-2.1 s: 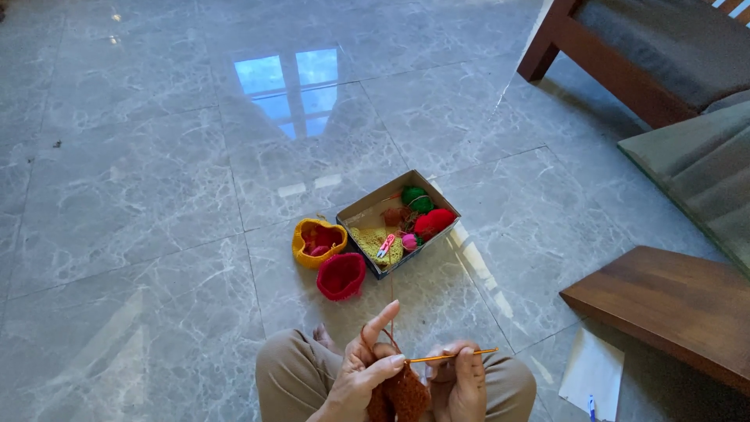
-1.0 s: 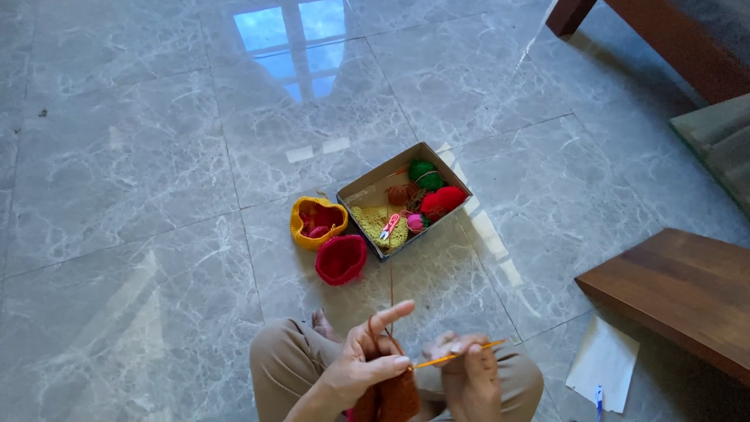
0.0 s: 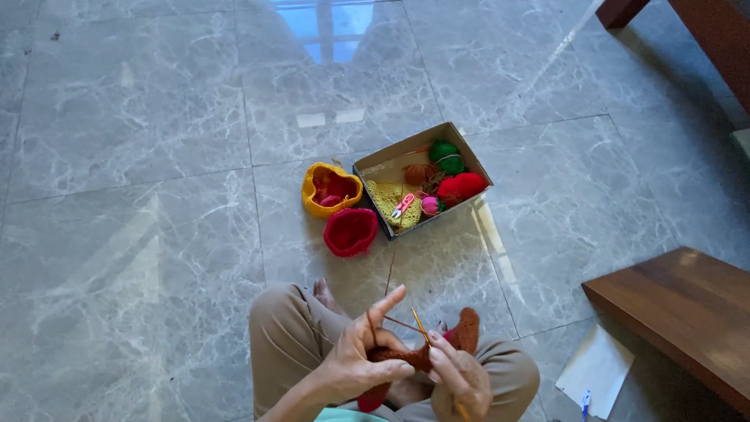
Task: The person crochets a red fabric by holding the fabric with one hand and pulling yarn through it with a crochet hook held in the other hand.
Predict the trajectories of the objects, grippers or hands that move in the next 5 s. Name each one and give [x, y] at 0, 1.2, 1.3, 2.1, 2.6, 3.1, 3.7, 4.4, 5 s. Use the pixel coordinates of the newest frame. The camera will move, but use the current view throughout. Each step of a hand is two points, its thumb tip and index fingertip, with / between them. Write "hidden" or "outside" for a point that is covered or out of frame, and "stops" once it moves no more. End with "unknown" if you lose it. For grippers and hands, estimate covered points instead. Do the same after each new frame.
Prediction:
orange crochet hook: [436, 358] [435, 366] [466, 377] [469, 375] [448, 359] [456, 369] [464, 375] [445, 362] [459, 368]
rust-red crocheted fabric: [420, 359] [401, 371] [399, 372] [416, 373] [420, 383] [418, 383] [406, 388] [418, 375] [406, 377]
left hand: [405, 373]/[401, 291] [407, 371]/[416, 302] [402, 367]/[414, 305] [395, 355]/[410, 319] [420, 368]/[435, 323] [429, 363]/[417, 284] [412, 372]/[412, 288] [424, 365]/[408, 290] [415, 368]/[421, 295]
right hand: [430, 368]/[433, 356] [440, 386]/[441, 375] [468, 389]/[458, 371] [482, 381]/[467, 370] [456, 361]/[442, 351] [459, 374]/[450, 361] [476, 385]/[463, 370] [440, 362]/[439, 354] [466, 376]/[459, 364]

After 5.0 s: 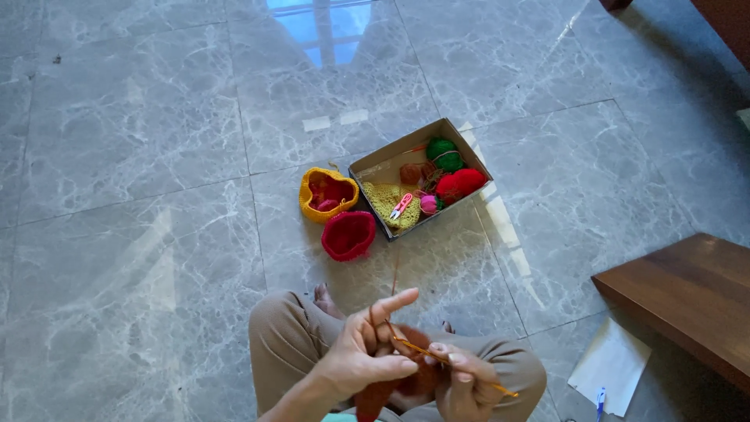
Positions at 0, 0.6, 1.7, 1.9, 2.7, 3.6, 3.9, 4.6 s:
orange crochet hook: [456, 367] [449, 356] [462, 357] [468, 369] [478, 374] [496, 366] [497, 360] [444, 346]
rust-red crocheted fabric: [401, 377] [402, 387] [404, 382] [400, 381] [410, 380] [436, 400] [438, 394] [418, 342]
left hand: [410, 368]/[415, 294] [414, 372]/[431, 318] [392, 363]/[410, 321] [393, 358]/[407, 319] [401, 361]/[415, 347] [416, 378]/[431, 320] [416, 398]/[422, 297] [422, 344]/[400, 272]
right hand: [463, 376]/[455, 363] [464, 359]/[450, 353] [481, 355]/[464, 352] [473, 370]/[461, 363] [498, 378]/[483, 367] [522, 369]/[505, 363] [517, 359]/[502, 355] [444, 352]/[444, 345]

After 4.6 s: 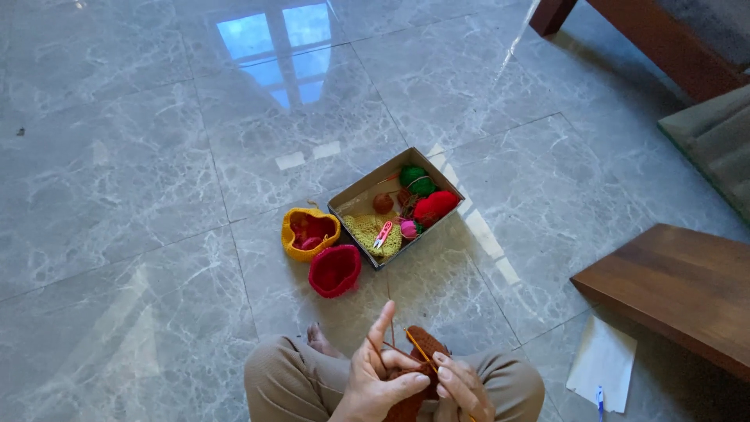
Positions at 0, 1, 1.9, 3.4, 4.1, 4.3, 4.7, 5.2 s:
orange crochet hook: [443, 379] [478, 384] [435, 392] [447, 384] [447, 368] [452, 375] [452, 401] [456, 405]
rust-red crocheted fabric: [417, 377] [415, 407] [425, 396] [402, 401] [402, 419] [403, 412] [401, 401] [395, 408]
left hand: [421, 379]/[390, 307] [403, 395]/[414, 353] [420, 396]/[401, 319] [394, 389]/[397, 326] [390, 400]/[404, 340] [389, 396]/[404, 341] [392, 386]/[394, 333] [399, 394]/[406, 335]
right hand: [444, 385]/[443, 377] [486, 384]/[473, 378] [424, 405]/[430, 395] [440, 384]/[433, 375] [463, 361]/[449, 364] [467, 370]/[455, 373] [440, 400]/[436, 389] [460, 416]/[451, 397]

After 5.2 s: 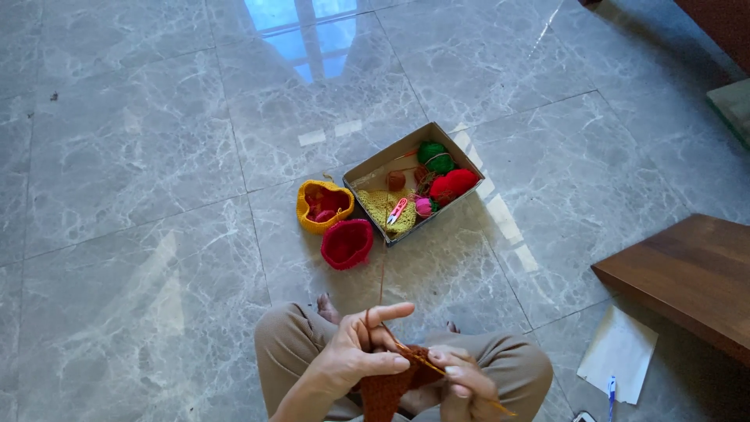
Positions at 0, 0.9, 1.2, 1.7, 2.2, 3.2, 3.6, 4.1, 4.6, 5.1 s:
orange crochet hook: [457, 380] [457, 355] [467, 352] [444, 357] [484, 366] [490, 354] [487, 353] [491, 353] [488, 353] [477, 361]
rust-red crocheted fabric: [396, 380] [416, 372] [424, 377] [413, 373] [408, 383] [417, 373] stops
left hand: [400, 366]/[411, 310] [410, 359]/[411, 305] [415, 359]/[421, 306] [421, 367]/[404, 301] [403, 362]/[407, 307] [404, 351]/[415, 322] [407, 348]/[420, 337] [410, 349]/[423, 340] [410, 350]/[423, 341] [410, 354]/[423, 328]
right hand: [460, 391]/[453, 372] [465, 355]/[457, 349] [483, 352]/[469, 345] [432, 360]/[435, 345] [489, 369]/[482, 360] [508, 356]/[494, 350] [503, 353]/[491, 347] [503, 353]/[491, 348] [501, 352]/[490, 349] [484, 366]/[472, 352]

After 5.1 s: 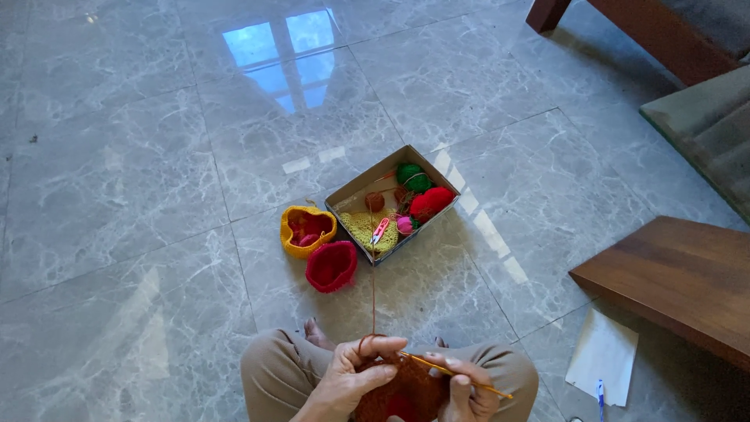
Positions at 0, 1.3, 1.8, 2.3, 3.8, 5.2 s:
orange crochet hook: [457, 375] [452, 396] [472, 390] [453, 393] [465, 390] [459, 379]
rust-red crocheted fabric: [403, 390] [404, 391] [402, 391] [396, 372] [391, 418] [393, 413]
left hand: [392, 374]/[404, 347] [397, 379]/[401, 345] [395, 379]/[394, 349] [399, 384]/[400, 355] [398, 398]/[406, 385] [400, 400]/[406, 388]
right hand: [464, 380]/[452, 366] [455, 395]/[450, 386] [483, 392]/[468, 382] [451, 396]/[444, 388] [474, 389]/[456, 386] [472, 378]/[451, 378]

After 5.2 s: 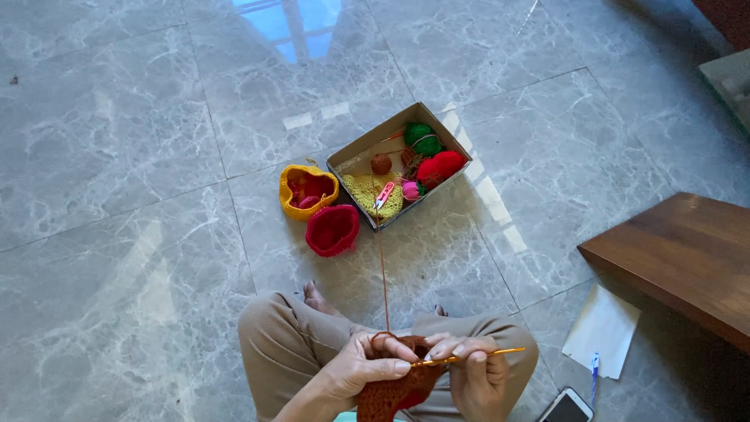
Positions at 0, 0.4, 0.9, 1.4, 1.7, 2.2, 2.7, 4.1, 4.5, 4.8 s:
orange crochet hook: [468, 358] [433, 368] [444, 378] [444, 375] [452, 372] [462, 369] [439, 366] [453, 352] [436, 366] [452, 356]
rust-red crocheted fabric: [396, 384] [394, 382] [395, 378] [395, 390] [387, 390] [380, 385] [400, 368] [400, 371] [405, 369] [391, 387]
left hand: [404, 372]/[411, 361] [399, 390]/[412, 360] [403, 375]/[389, 301] [402, 387]/[409, 326] [389, 380]/[400, 313] [375, 372]/[394, 326] [405, 369]/[396, 308] [399, 375]/[400, 296] [397, 371]/[393, 295] [387, 367]/[399, 310]
right hand: [481, 358]/[459, 356] [449, 371]/[431, 360] [448, 384]/[435, 369] [452, 387]/[440, 373] [465, 379]/[448, 367] [477, 373]/[457, 362] [435, 367]/[429, 355] [465, 353]/[452, 348] [437, 378]/[438, 370] [471, 355]/[456, 351]

